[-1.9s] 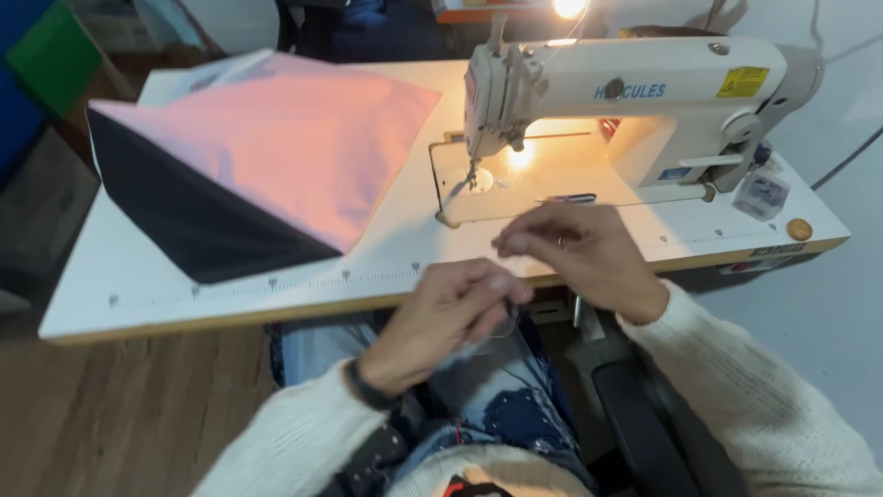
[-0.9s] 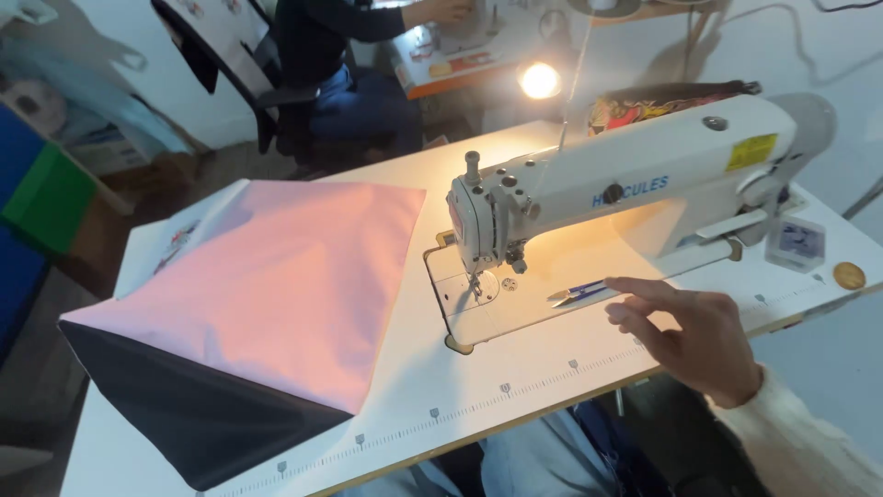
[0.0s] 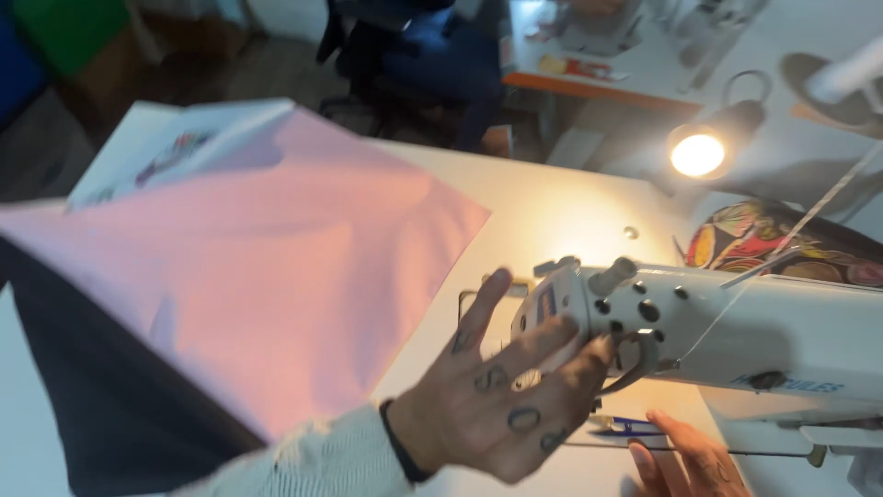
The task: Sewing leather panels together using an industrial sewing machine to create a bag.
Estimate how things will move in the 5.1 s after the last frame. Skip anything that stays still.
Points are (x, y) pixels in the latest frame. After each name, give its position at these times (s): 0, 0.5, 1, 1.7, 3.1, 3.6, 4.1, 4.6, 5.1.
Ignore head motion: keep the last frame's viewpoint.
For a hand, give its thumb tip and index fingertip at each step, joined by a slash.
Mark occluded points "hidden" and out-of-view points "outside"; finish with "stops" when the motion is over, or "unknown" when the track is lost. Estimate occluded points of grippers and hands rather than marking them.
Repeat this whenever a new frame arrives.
white sewing thread: (766, 262) (766, 262) (766, 262) (712, 294) (709, 303) (709, 306) (713, 294) (706, 299) (717, 315)
left hand: (600, 367)/(604, 357) (502, 405)/(494, 407) (471, 386)/(477, 367) (590, 379)/(598, 357) (574, 370)/(580, 363) (568, 342)/(591, 308) (585, 363)/(580, 375) (573, 380)/(567, 371) (567, 386)/(573, 367)
right hand: (639, 448)/(664, 417) (653, 454)/(675, 429) (650, 453)/(672, 424) (644, 456)/(671, 423) (666, 491)/(670, 471) (641, 486)/(645, 465) (644, 490)/(643, 468) (655, 489)/(656, 471) outside/(679, 480)

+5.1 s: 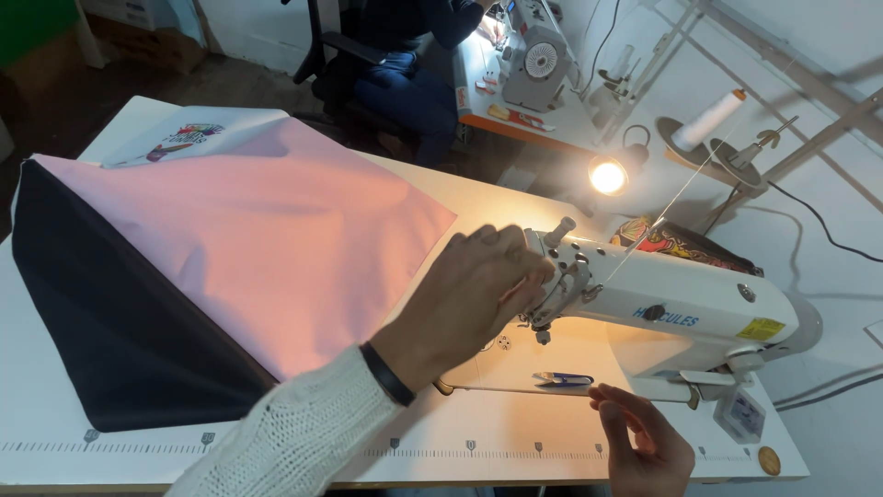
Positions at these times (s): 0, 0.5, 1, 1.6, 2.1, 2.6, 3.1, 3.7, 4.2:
white sewing thread: (628, 257) (624, 251) (622, 255) (628, 273) (623, 260) (584, 281) (540, 262) (531, 238) (602, 243)
left hand: (541, 291)/(544, 279) (542, 282)/(553, 256) (545, 296)/(553, 287) (541, 274)/(553, 267) (549, 263)/(554, 262) (527, 273)/(533, 273) (515, 275)/(519, 281) (516, 283)/(529, 276) (447, 304)/(456, 292)
right hand: (603, 410)/(603, 395) (600, 410)/(599, 395) (607, 406)/(605, 391) (628, 376)/(640, 358) (623, 352)/(635, 334) (608, 288)/(616, 257) (544, 268)/(538, 267) (533, 224)/(530, 208) (657, 296)/(665, 275)

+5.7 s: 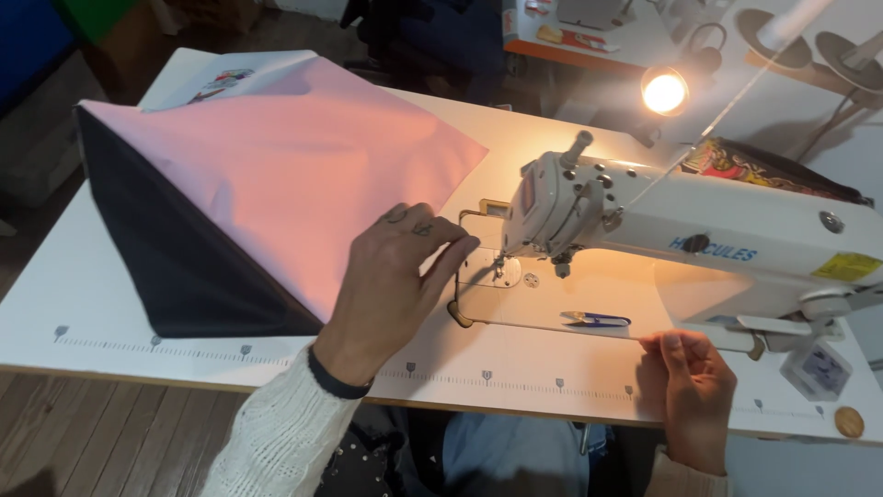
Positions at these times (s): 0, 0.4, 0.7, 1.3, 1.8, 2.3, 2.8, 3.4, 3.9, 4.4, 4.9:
white sewing thread: (486, 248) (511, 250) (531, 256) (503, 251) (485, 277) (462, 362) (531, 303) (525, 239) (534, 262) (513, 349) (507, 275)
left hand: (472, 242)/(463, 243) (496, 247)/(491, 247) (510, 253)/(504, 256) (493, 252)/(490, 254) (473, 284)/(465, 289) (379, 432)/(380, 416) (518, 309)/(532, 293) (543, 201)/(538, 202) (541, 224)/(561, 209) (499, 371)/(501, 365) (500, 275)/(495, 271)
right hand: (674, 338)/(663, 343) (588, 450)/(602, 449) (581, 440)/(580, 447) (541, 461)/(541, 440) (545, 468)/(562, 442) (537, 308)/(508, 292) (528, 362)/(505, 381) (509, 285)/(492, 280) (524, 342)/(510, 333) (640, 406)/(601, 402) (573, 235)/(571, 239)

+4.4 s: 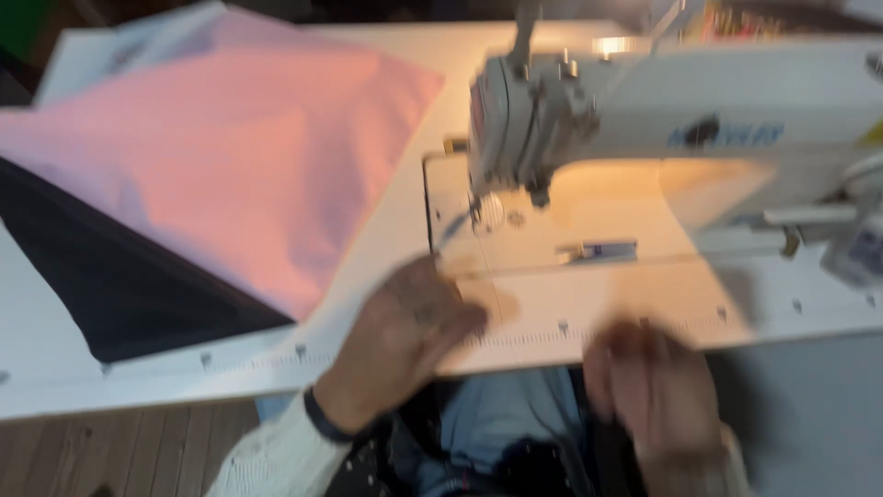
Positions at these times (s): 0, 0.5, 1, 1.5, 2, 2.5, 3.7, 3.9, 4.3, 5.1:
blue thread snips: (599, 251) (599, 251) (599, 251) (599, 251) (656, 285) (568, 382) (628, 256) (639, 227) stops
white sewing thread: (483, 297) (477, 205) (508, 355) (494, 366) (502, 363) (546, 397) (524, 385) (516, 372) (469, 334) (465, 308)
left hand: (475, 324)/(477, 316) (463, 208)/(456, 206) (506, 340)/(522, 325) (502, 414)/(499, 403) (516, 387)/(499, 379) (539, 386)/(511, 384) (534, 385)/(504, 388) (522, 386)/(496, 396) (464, 349)/(429, 359) (432, 323)/(446, 308)
right hand: (653, 323)/(606, 329) (548, 138)/(547, 143) (524, 448)/(501, 468) (609, 278)/(618, 248) (663, 292)/(637, 318) (576, 412)/(564, 417) (614, 281)/(645, 264) (582, 365)/(553, 311) (482, 348)/(475, 333) (561, 353)/(522, 260)

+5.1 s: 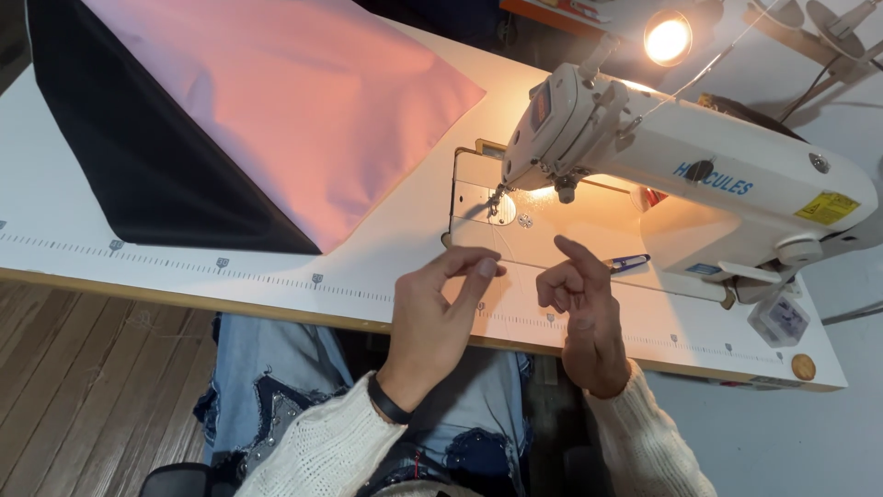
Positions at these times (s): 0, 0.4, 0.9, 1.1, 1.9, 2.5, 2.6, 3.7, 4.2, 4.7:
white sewing thread: (513, 262) (522, 273) (582, 350) (516, 321) (440, 280) (527, 282) (526, 289) (526, 335) (517, 400) (478, 388)
left hand: (490, 263)/(498, 258) (518, 324)/(513, 287) (550, 384)/(546, 385) (467, 391)/(478, 375) (367, 368)/(372, 348) (503, 343)/(490, 303) (521, 346)/(501, 302) (527, 377)/(526, 375) (501, 452)/(496, 443) (464, 427)/(454, 424)
right hand: (586, 310)/(560, 241) (606, 337)/(561, 247) (689, 354)/(654, 318) (604, 310)/(611, 292) (507, 224)/(510, 218) (551, 289)/(545, 302) (549, 295)/(544, 309) (526, 325)/(520, 336) (538, 408)/(520, 362) (477, 426)/(470, 374)

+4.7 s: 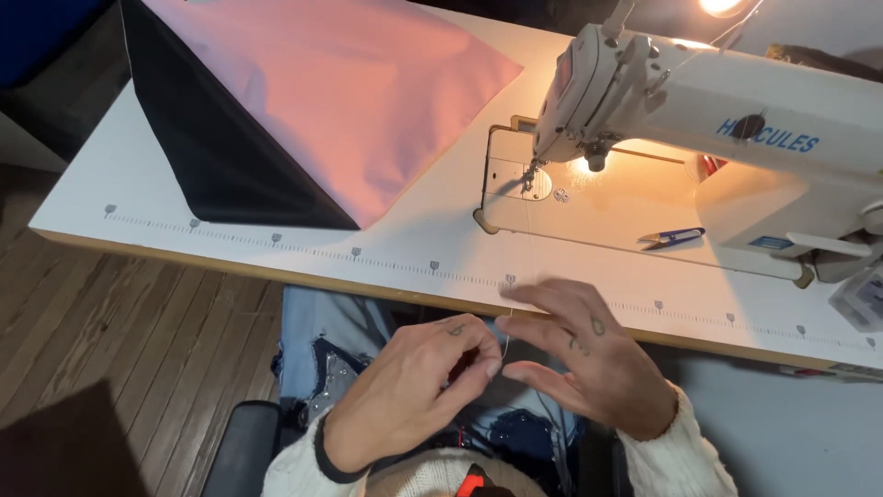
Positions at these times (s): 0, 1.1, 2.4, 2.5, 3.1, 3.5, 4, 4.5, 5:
white sewing thread: (506, 338) (511, 187) (538, 169) (536, 169) (540, 161) (540, 158) (542, 158) (544, 159) (510, 146)
left hand: (490, 373)/(482, 371) (462, 194)/(447, 197) (526, 158)/(530, 154) (526, 158)/(531, 153) (526, 158)/(531, 153) (526, 158)/(536, 147) (528, 157)/(527, 158) (529, 154)/(527, 156) (496, 160)/(485, 159)
right hand: (508, 379)/(502, 328) (615, 209)/(614, 204) (563, 189)/(552, 174) (571, 187)/(551, 175) (560, 181)/(566, 164) (564, 180)/(566, 160) (563, 173)/(562, 159) (562, 173)/(560, 157) (581, 188)/(595, 174)

